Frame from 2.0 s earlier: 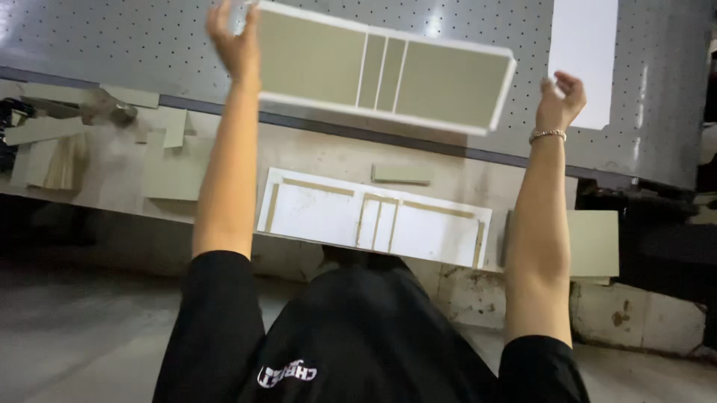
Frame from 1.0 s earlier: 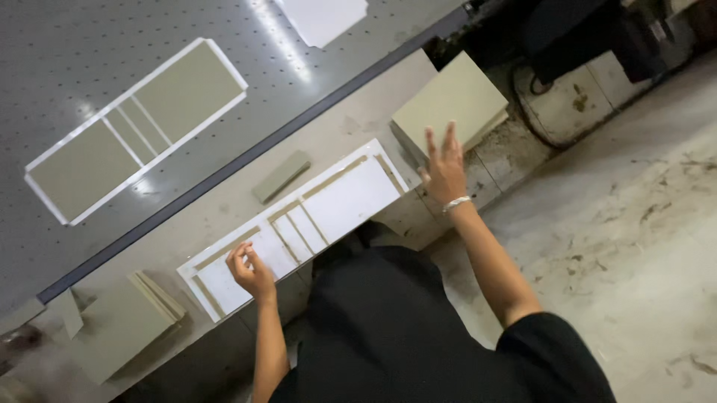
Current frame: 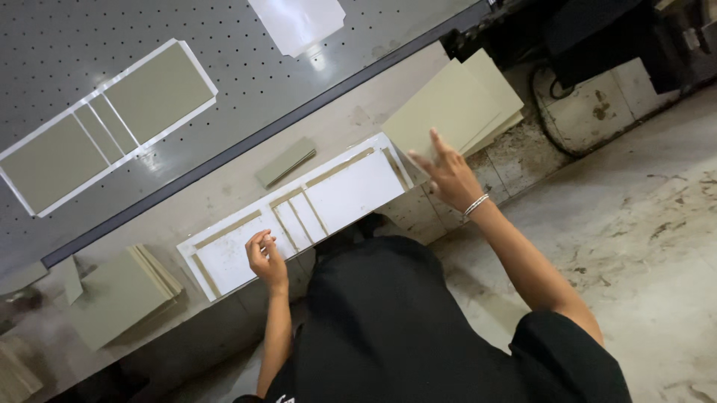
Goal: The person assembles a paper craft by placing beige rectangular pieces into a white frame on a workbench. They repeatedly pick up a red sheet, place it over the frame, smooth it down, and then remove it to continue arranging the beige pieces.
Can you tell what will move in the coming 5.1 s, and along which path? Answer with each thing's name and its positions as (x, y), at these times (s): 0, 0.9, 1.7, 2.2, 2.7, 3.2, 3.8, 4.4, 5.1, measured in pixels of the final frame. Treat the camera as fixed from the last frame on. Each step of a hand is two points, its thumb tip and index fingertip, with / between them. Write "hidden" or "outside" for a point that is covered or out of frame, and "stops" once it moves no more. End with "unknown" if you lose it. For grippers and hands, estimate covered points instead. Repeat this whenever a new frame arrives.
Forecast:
beige rectangular board: (441, 116) (352, 201) (345, 198) (345, 199) (353, 194) (348, 200) (349, 199) (350, 192) (350, 192)
beige rectangular board: (114, 298) (114, 298) (114, 298) (114, 296) (113, 303) (232, 273) (239, 255) (229, 258) (229, 258)
narrow beige strip: hidden hidden hidden hidden hidden hidden hidden (264, 172) (296, 214)
left hand: (265, 237)/(268, 233) (254, 259)/(260, 255) (195, 273)/(197, 293) (141, 324)/(126, 315) (152, 321)/(135, 313) (279, 283)/(276, 273) (287, 268)/(287, 256) (260, 190)/(238, 172) (263, 224)/(253, 202)
right hand: (436, 175)/(410, 149) (342, 228)/(325, 225) (336, 226)/(317, 225) (342, 230)/(319, 228) (357, 233)/(324, 226) (344, 245)/(315, 231) (342, 242)/(311, 222) (285, 173)/(270, 158) (299, 232)/(296, 211)

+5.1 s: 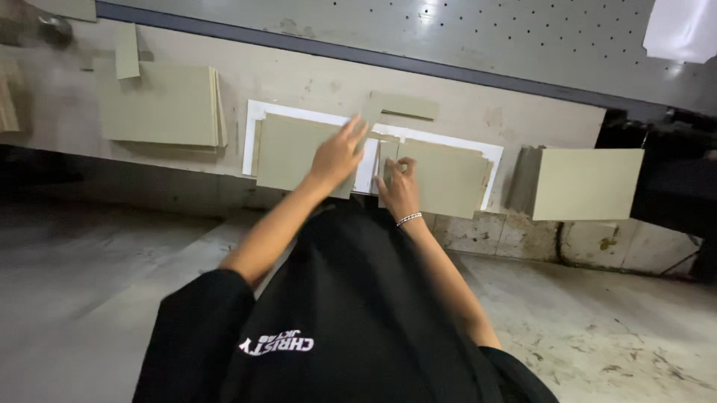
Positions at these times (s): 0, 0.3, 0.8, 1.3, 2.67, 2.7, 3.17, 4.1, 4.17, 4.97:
narrow beige strip: (387, 162) (385, 164) (385, 165) (379, 175) (379, 175) (379, 175) (379, 175) hidden hidden hidden
narrow beige strip: (369, 115) (364, 162) (366, 160) (363, 165) (361, 174) (361, 174) (361, 174) hidden hidden hidden
red sheet with white back: (680, 29) (680, 29) (680, 29) (680, 29) outside outside outside (390, 185) (392, 185) (396, 178)
left hand: (362, 151)/(368, 125) (368, 189)/(369, 168) (364, 181)/(369, 158) (368, 180)/(370, 154) (351, 182)/(352, 172) (357, 177)/(358, 167) (394, 73)/(375, 48) (237, 144)/(243, 125) (240, 151)/(245, 129) (245, 153)/(253, 129)
right hand: (376, 179)/(387, 159) (375, 175)/(385, 155) (381, 175)/(387, 156) (375, 175)/(388, 143) outside outside outside (473, 186)/(483, 170) stops

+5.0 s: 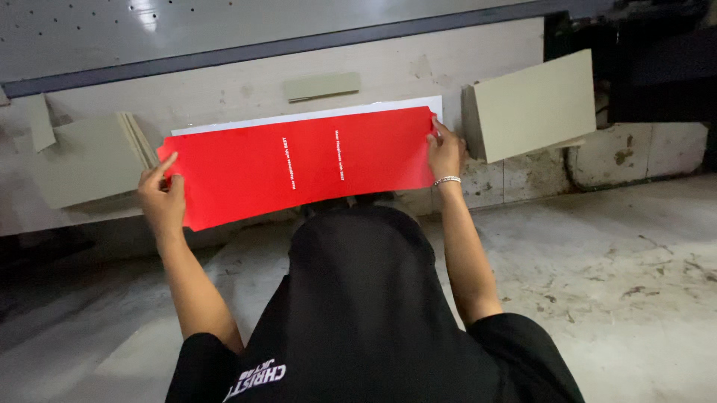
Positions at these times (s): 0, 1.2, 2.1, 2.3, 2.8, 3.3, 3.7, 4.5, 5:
red sheet with white back: (310, 160) (310, 161) (312, 156) (305, 156) (306, 154) (306, 156) (306, 158) (307, 157) (297, 130)
left hand: (175, 179)/(173, 154) (192, 172)/(186, 145) (199, 164)/(192, 144) (203, 160)/(183, 140) (207, 153)/(182, 135) (258, 147)/(246, 126) (226, 148)/(210, 128) (301, 189)/(318, 178) (221, 157)/(229, 149)
right hand: (427, 136)/(430, 119) (428, 135)/(431, 117) (427, 134)/(434, 117) (353, 142)/(351, 121) (377, 121)/(385, 94) (391, 117)/(406, 92) (254, 176)/(239, 153) (349, 185)/(321, 171) (399, 125)/(402, 120)

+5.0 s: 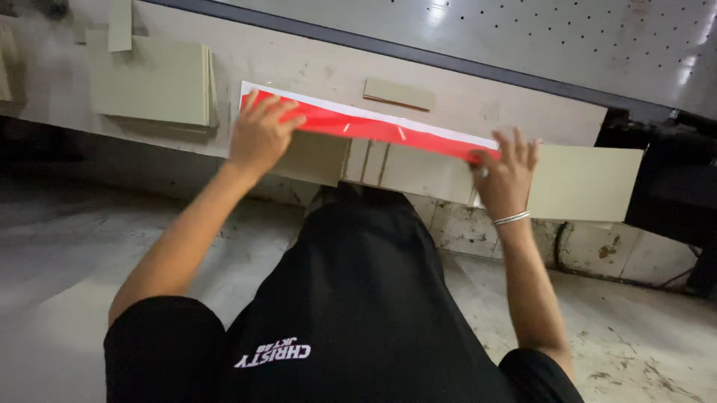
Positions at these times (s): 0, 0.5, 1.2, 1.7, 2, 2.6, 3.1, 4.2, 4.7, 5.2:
beige rectangular board: (428, 174) (436, 158) (449, 134) hidden hidden hidden hidden hidden hidden hidden
beige rectangular board: (305, 157) (300, 135) (294, 103) hidden hidden hidden hidden hidden hidden hidden
narrow beige strip: (356, 160) (360, 144) (366, 120) hidden hidden hidden hidden hidden hidden hidden
red sheet with white back: (373, 129) (359, 137) (370, 87) outside outside outside outside outside hidden hidden
beige rectangular board: (583, 182) (583, 182) (583, 182) (583, 182) (583, 182) (584, 186) (579, 183) (573, 187) (442, 188) (431, 175)
left hand: (294, 127)/(304, 122) (294, 185)/(309, 165) (240, 85)/(225, 72) unknown
right hand: (467, 158)/(473, 155) (455, 206)/(457, 189) (518, 148)/(526, 135) outside (465, 175)/(466, 173) (517, 220)/(554, 180) (507, 217)/(548, 178) (544, 210)/(537, 197) (413, 208)/(410, 201) (399, 195)/(393, 188)

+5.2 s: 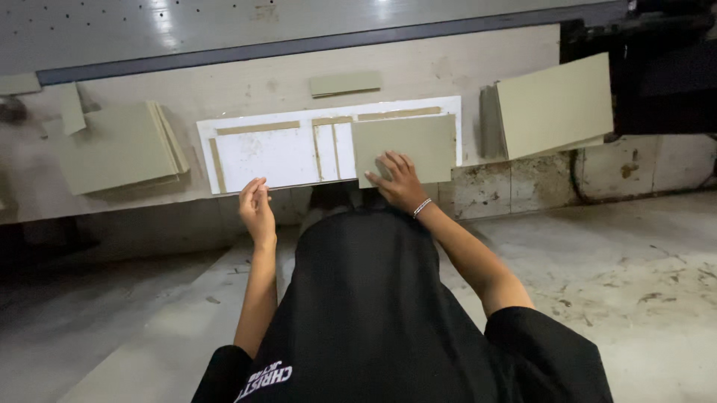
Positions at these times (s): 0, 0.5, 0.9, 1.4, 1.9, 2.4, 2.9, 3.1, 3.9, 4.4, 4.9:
narrow beige strip: hidden hidden hidden hidden hidden (330, 88) (334, 86) (334, 87) (389, 130) (352, 147) (346, 147)
beige rectangular board: (112, 148) (112, 148) (127, 152) (231, 157) (264, 165) (275, 164) (269, 159) (271, 162) (265, 156) stops
narrow beige strip: hidden hidden hidden hidden hidden hidden hidden hidden (356, 79) (321, 139) (323, 145)
left hand: (262, 187)/(263, 180) (218, 181)/(198, 181) (161, 189)/(148, 170) (259, 187)/(264, 179) (300, 196)/(305, 184) (306, 190)/(313, 180) (301, 170)/(288, 146) (301, 168)/(289, 145) (332, 91)/(335, 70) (329, 170)/(323, 147) (330, 171)/(324, 147)
right hand: (376, 181)/(367, 175) (376, 185)/(364, 168) (382, 176)/(383, 153) (382, 163)/(386, 142) (393, 156)/(398, 140) (347, 110)/(347, 84) (346, 98)/(343, 75) (348, 100)/(342, 77) (379, 142)/(396, 124) (352, 166)/(358, 142) (342, 166)/(347, 142)

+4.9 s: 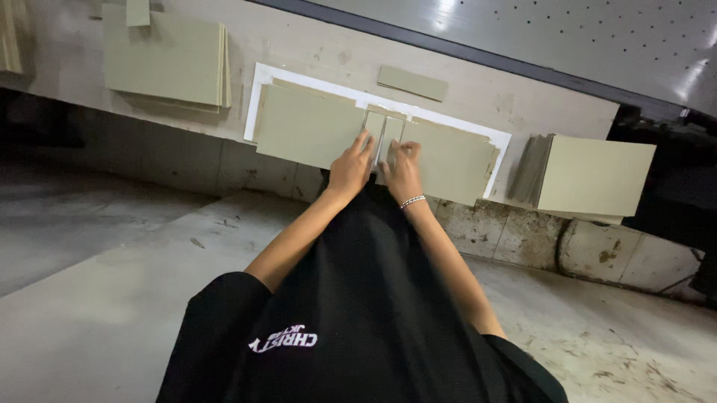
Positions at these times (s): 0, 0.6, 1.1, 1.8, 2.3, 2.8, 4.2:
left hand: (370, 162)/(373, 138) (370, 156)/(373, 134) (369, 147)/(371, 122) (347, 139)/(348, 114) (322, 120)/(302, 88) (321, 110)/(317, 110) (388, 121)/(375, 125)
right hand: (380, 162)/(393, 141) (379, 153)/(394, 124) (382, 154)/(395, 118) (399, 153)/(414, 126) (420, 153)/(461, 125) (425, 151)/(444, 126) outside

